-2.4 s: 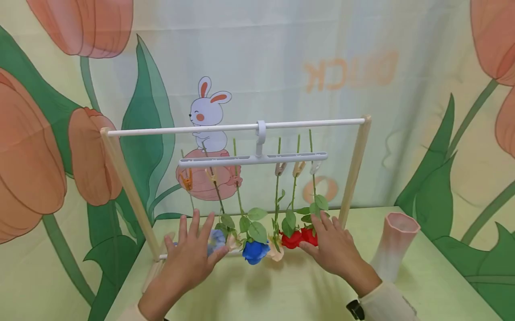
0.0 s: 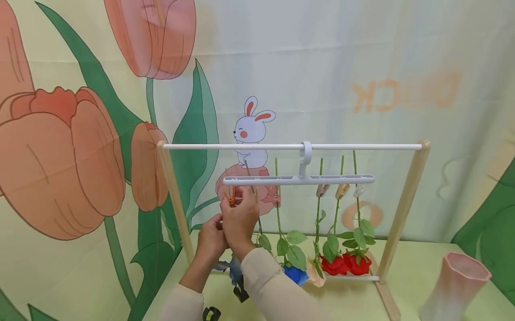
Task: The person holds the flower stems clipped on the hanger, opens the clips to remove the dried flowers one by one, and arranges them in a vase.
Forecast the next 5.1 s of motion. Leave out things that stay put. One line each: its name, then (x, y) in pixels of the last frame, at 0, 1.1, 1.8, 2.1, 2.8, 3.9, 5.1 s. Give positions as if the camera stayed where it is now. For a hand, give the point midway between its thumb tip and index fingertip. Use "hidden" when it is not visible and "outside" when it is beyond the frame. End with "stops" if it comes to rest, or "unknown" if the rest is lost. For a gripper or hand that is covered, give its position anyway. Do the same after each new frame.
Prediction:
blue iris flower: (231, 267) (226, 257) (187, 233) (196, 233) (224, 224) (442, 173) (464, 249)
orange clip: (232, 197) (227, 193) (232, 184) stops
left hand: (235, 216) (225, 212) (240, 222) (250, 227) (273, 232) (259, 198) (265, 199)
right hand: (232, 188) (234, 193) (246, 212) (257, 225) (283, 220) (431, 214) (479, 235)

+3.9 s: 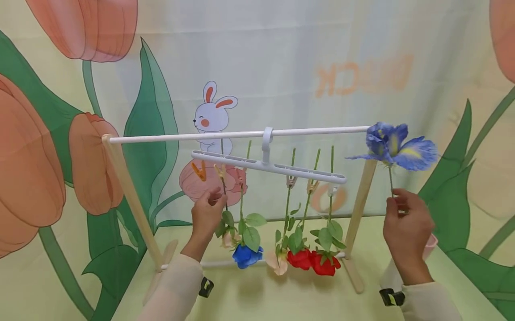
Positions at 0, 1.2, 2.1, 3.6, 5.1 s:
blue iris flower: (391, 153) (410, 219) (414, 230) stops
small peach rose: (229, 232) (232, 233) (221, 241) (208, 252) (210, 269)
yellow clip: (220, 172) (220, 172) (220, 172) (211, 185) (215, 179)
left hand: (226, 189) (232, 190) (224, 194) (217, 202) (218, 220)
right hand: (383, 191) (420, 205) (256, 191) (214, 177) (218, 180)

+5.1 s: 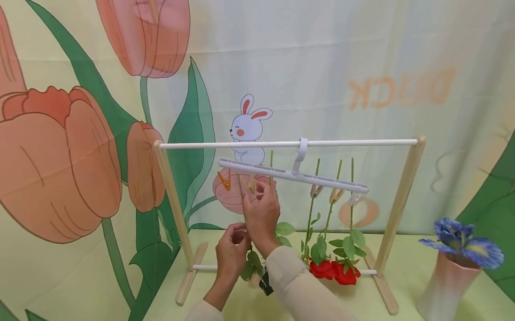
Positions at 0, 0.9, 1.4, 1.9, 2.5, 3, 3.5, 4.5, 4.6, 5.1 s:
small peach rose: (253, 266) (203, 237) (205, 232) (241, 170) (351, 137) (430, 138) (470, 164) (444, 233) stops
blue rose: (282, 236) (282, 236) (282, 236) (282, 236) (283, 245) (286, 246) (293, 254) (291, 258) (291, 260) (290, 264)
yellow clip: (251, 185) (264, 176) stops
left hand: (250, 224) (256, 214) (263, 215) (271, 213) (274, 194) (276, 198) (276, 200) (276, 202) (276, 203) (274, 206)
right hand: (252, 185) (264, 210) (271, 210) (299, 198) (371, 196) (434, 201) (465, 219) (392, 206) (368, 208) (283, 195)

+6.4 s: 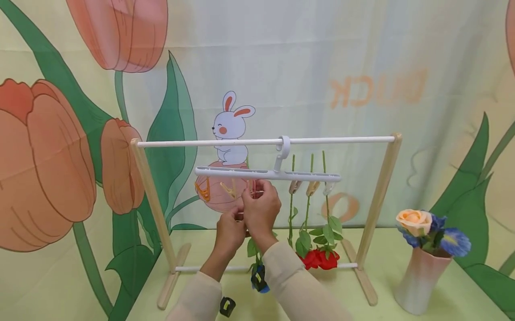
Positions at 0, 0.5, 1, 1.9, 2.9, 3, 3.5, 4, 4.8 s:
blue rose: (259, 276) (262, 283) (264, 285) (256, 275) (205, 256) (206, 256) (224, 221) (311, 172) (471, 153)
large peach rose: (291, 236) (291, 236) (291, 236) (291, 236) (291, 236) (291, 236) (291, 236) (291, 236) (295, 267)
left hand: (252, 209) (254, 223) (253, 231) (252, 229) (264, 219) (265, 220) (277, 226) (283, 216) (294, 202)
right hand: (251, 182) (249, 183) (249, 183) (261, 184) (270, 216) (270, 216) (289, 210) (348, 203) (449, 202)

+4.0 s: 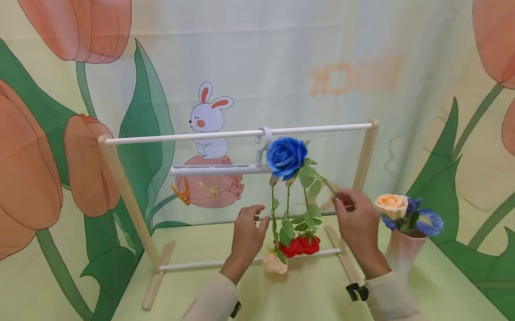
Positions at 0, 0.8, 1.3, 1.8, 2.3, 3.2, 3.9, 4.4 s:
blue rose: (292, 163) (444, 138) (435, 174) (433, 201) (439, 202) stops
large peach rose: (276, 256) (281, 258) (285, 266) (284, 269) (283, 271) (285, 281) (284, 291) (280, 295)
dusty beige clip: (274, 180) (274, 180) (274, 180) (274, 180) (274, 180) (283, 184) stops
left hand: (266, 208) (278, 194) (278, 197) (280, 200) (281, 200) (279, 203) (280, 206) (276, 209)
right hand: (329, 193) (423, 186) (430, 198) (443, 197) (379, 189) (281, 182) stops

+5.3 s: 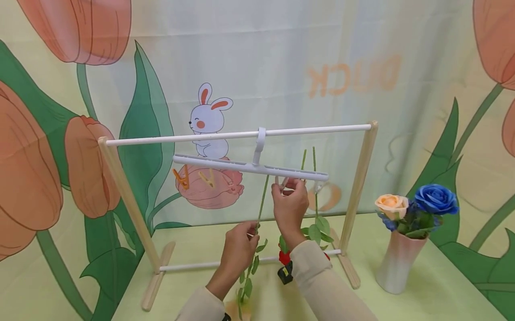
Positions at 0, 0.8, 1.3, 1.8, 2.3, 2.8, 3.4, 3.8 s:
large peach rose: (241, 304) (168, 264) (168, 244) (196, 183) (345, 114) (437, 95) (436, 144) (411, 172)
red rose: (285, 255) (285, 255) (285, 255) (285, 255) (285, 255) (299, 250) (298, 252) (299, 255)
left hand: (258, 225) (244, 221) (252, 222) (269, 223) (283, 217) (294, 203) stops
right hand: (279, 180) (275, 196) (261, 219) (281, 210) (349, 200) (408, 195) (419, 206) (426, 193)

